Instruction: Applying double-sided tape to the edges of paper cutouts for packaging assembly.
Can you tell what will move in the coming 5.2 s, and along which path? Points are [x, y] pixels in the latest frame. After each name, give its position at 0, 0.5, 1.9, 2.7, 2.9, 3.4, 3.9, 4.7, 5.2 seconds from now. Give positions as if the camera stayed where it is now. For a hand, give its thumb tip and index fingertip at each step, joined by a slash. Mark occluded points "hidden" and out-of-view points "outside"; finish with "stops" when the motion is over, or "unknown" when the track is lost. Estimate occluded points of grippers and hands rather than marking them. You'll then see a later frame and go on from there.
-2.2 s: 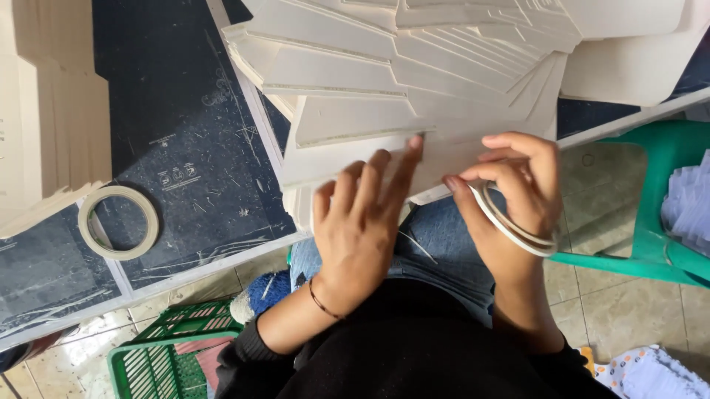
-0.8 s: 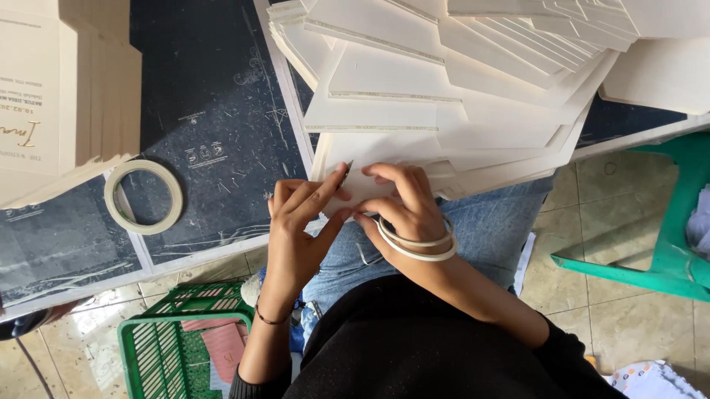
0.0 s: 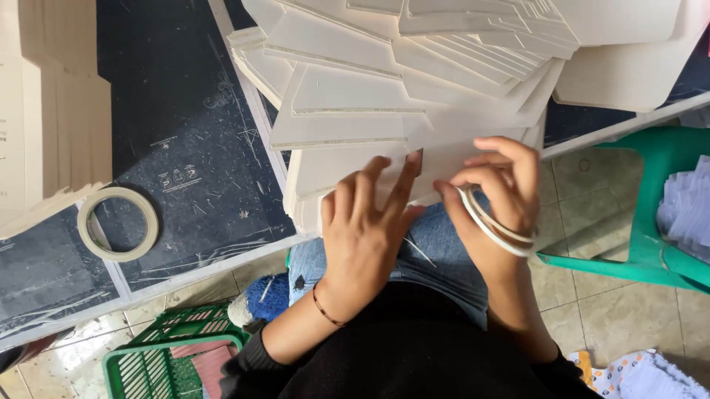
thin double-sided tape roll: [496, 223] [482, 205] [490, 213] [473, 200] [478, 200] [435, 235] [377, 245] [498, 221] [466, 203]
small cutter blade: [418, 161] [403, 163] [310, 190] [391, 130] [394, 167] [340, 163] [307, 184] [408, 155] [383, 99]
left hand: [425, 206]/[415, 156] [378, 190]/[400, 163] [321, 225]/[301, 183] [369, 159]/[385, 128] [370, 195]/[391, 169] [310, 200]/[335, 166] [308, 221]/[302, 181] [415, 203]/[403, 149] [337, 130]/[374, 98]
right hand: [440, 177]/[455, 183] [426, 160]/[437, 162] [431, 189]/[443, 190] [422, 166]/[435, 165] [422, 161]/[427, 159] [375, 210]/[381, 200] [322, 220]/[322, 219] [435, 173]/[448, 176] [410, 160]/[416, 162]

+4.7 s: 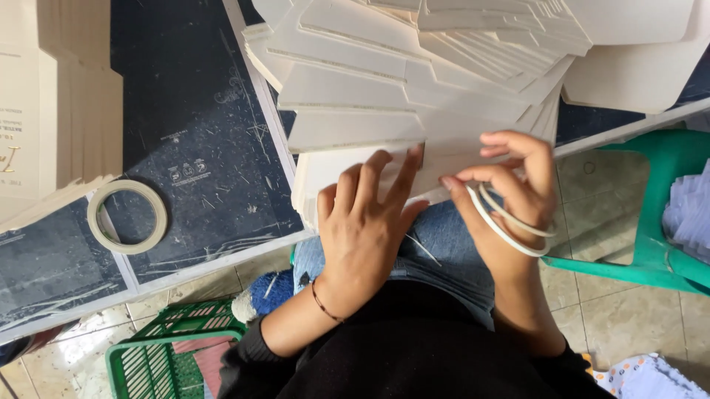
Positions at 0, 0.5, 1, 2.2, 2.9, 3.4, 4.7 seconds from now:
thin double-sided tape roll: [510, 219] [478, 202] [520, 180] [472, 208] [407, 238] [438, 226] [521, 179]
small cutter blade: [420, 154] [397, 98] [249, 118] [402, 146] [321, 150] [319, 164] hidden
stack of taped paper cutouts: [466, 53] [466, 53] [477, 26] [459, 49] stops
left hand: [425, 203]/[416, 148] [351, 128]/[389, 97] [341, 151]/[244, 128] [421, 219]/[402, 144] [325, 196]/[313, 145] [327, 209]/[311, 158] [434, 219]/[472, 199]
right hand: [447, 171]/[460, 175] [422, 160]/[428, 161] [481, 114]/[501, 116] [415, 160]/[418, 155] [346, 215]/[346, 213] [383, 194]/[386, 192] [438, 164]/[469, 157]

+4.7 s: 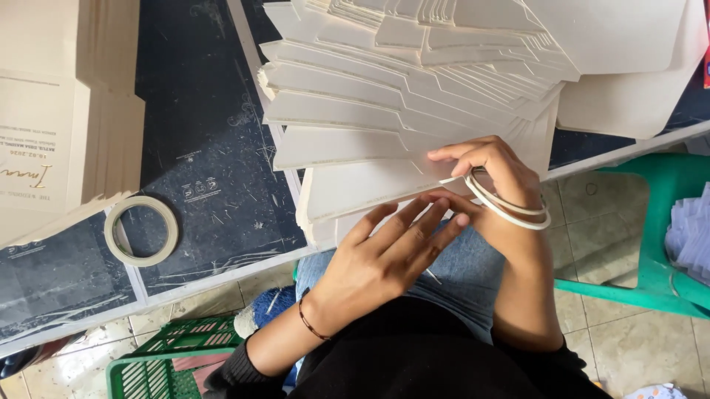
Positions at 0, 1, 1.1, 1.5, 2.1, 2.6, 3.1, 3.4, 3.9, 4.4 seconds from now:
thin double-sided tape roll: [508, 201] [538, 175] [503, 176] [468, 201] [476, 225] [392, 235] [443, 226] [490, 211] [489, 231] [520, 251]
small cutter blade: hidden hidden hidden [376, 174] [408, 172] [329, 176] [330, 178] [353, 196] [425, 185] [459, 185]
stack of taped paper cutouts: [455, 69] [516, 51] [487, 50] [448, 72] stops
left hand: [427, 236]/[463, 218] [404, 233]/[418, 207] [405, 232]/[418, 209] [393, 210]/[372, 172] [413, 212]/[404, 168] [323, 207]/[324, 172] [329, 210]/[323, 173] [332, 216]/[348, 195] [401, 211]/[422, 190] [413, 205]/[457, 185]
right hand: [431, 185]/[460, 179] [521, 113]/[549, 148] [481, 121]/[505, 146] [403, 187]/[424, 172] [428, 189]/[433, 183] [336, 217]/[339, 217] [390, 199]/[404, 197] [436, 182]/[449, 186] [444, 192]/[449, 191] [479, 206]/[482, 206]

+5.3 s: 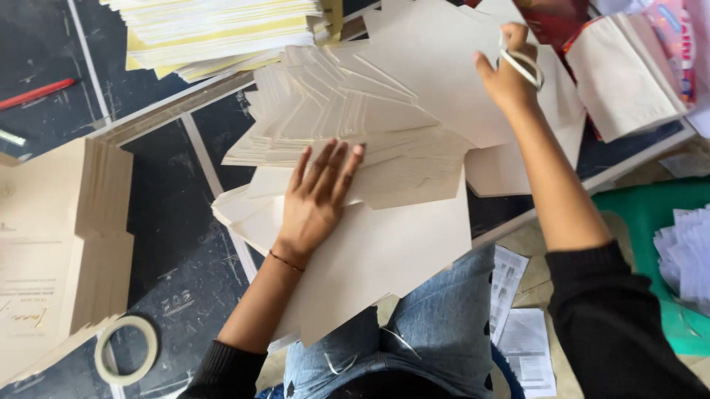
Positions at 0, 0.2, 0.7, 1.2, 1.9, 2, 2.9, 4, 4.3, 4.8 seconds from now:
thin double-sided tape roll: [521, 67] [510, 42] [481, 79] [479, 50] [550, 122] [553, 126] [628, 240] [636, 242] [606, 242] [664, 311]
small cutter blade: [362, 150] [371, 158] [366, 152] [370, 150] [344, 89] [352, 96] [205, 105] [27, 243] [77, 222] [71, 236]
stack of taped paper cutouts: [388, 116] [383, 114] [386, 122] [385, 120] [389, 101] [389, 105] [430, 103] [382, 192] [368, 178] [350, 243]
left hand: [333, 173]/[359, 149] [367, 206]/[368, 160] [336, 180]/[362, 154] [343, 177]/[364, 153] [309, 149]/[338, 93] [321, 139]/[344, 96] [277, 145]/[191, 100] [207, 279]/[31, 237] [213, 242]/[74, 216] [189, 270]/[75, 223]
right hand: [477, 55]/[505, 32] [462, 37]/[494, 14] [433, 81]/[451, 54] [425, 57]/[446, 33] [517, 84]/[545, 79] [496, 91]/[513, 91] [506, 227]/outside [582, 200]/[705, 178] [554, 211]/[590, 194] [600, 246]/[671, 241]

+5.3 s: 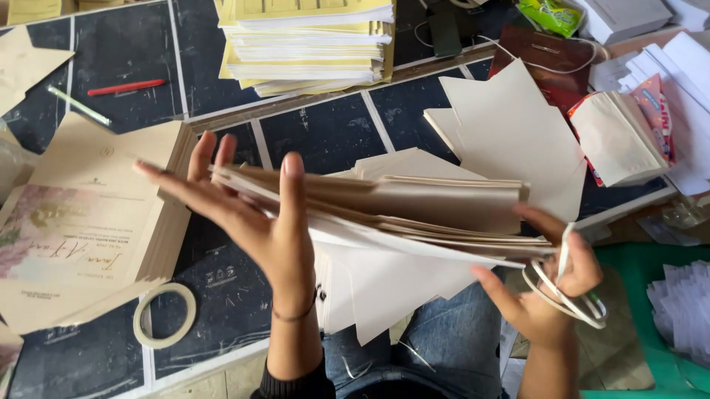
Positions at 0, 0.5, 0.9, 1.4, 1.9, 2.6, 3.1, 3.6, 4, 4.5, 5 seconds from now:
thin double-sided tape roll: [566, 294] [564, 271] [522, 152] [502, 114] [600, 220] [552, 285] [556, 260] [603, 268] [582, 272] [572, 264] [593, 297]
small cutter blade: [145, 167] [191, 161] [200, 182] [217, 200] [192, 166] [144, 168] [206, 156] [195, 198] [250, 214] [255, 237] [260, 257]
stack of taped paper cutouts: [377, 216] [374, 198] [374, 248] [376, 250] [380, 207] [360, 239] [374, 220] [396, 224] [413, 238] [421, 203] [409, 284]
left hand: [292, 151]/[141, 173] [259, 211]/[181, 165] [302, 248]/[189, 174] [299, 255]/[208, 195] [320, 215]/[187, 173] [234, 171]/[137, 166] [239, 175]/[207, 149] [279, 262]/[190, 191] [335, 248]/[250, 213] [347, 236]/[271, 218] [316, 262]/[249, 247]
right hand: [476, 272]/[562, 237] [479, 263]/[563, 206] [486, 137]/[499, 117] [451, 122]/[470, 76] [530, 216]/[602, 169] [480, 258]/[551, 220] [489, 233]/[593, 195] [545, 238]/[606, 198] [530, 253]/[596, 204] [530, 252]/[600, 202] [549, 289]/[611, 250]

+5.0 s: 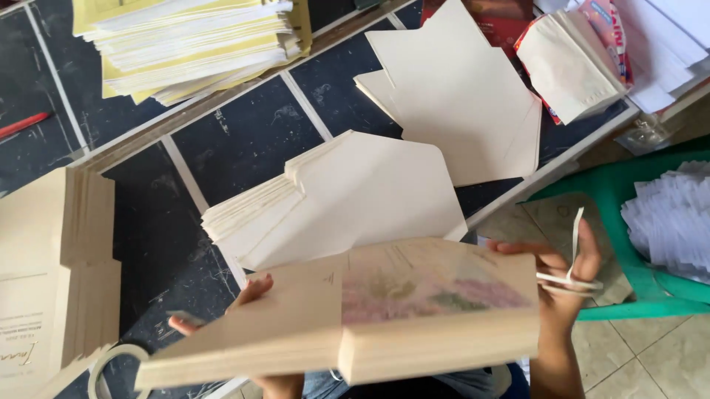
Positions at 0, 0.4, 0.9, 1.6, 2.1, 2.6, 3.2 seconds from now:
thin double-sided tape roll: [569, 284] [600, 288] [510, 154] [494, 150] [602, 267] [669, 202] [597, 186]
small cutter blade: [185, 319] [165, 209] [164, 245] [162, 287] hidden hidden hidden
stack of taped paper cutouts: [361, 316] [371, 212] [343, 244] [310, 282] [451, 141] [572, 53] [479, 95]
left hand: [257, 305]/[171, 308] [263, 223]/[155, 220] unknown
right hand: [520, 282]/[584, 224] [570, 284]/[625, 226] [468, 166]/[472, 121] [479, 146]/[453, 128] [584, 263]/[629, 197] [615, 164]/outside [546, 170]/[609, 146]

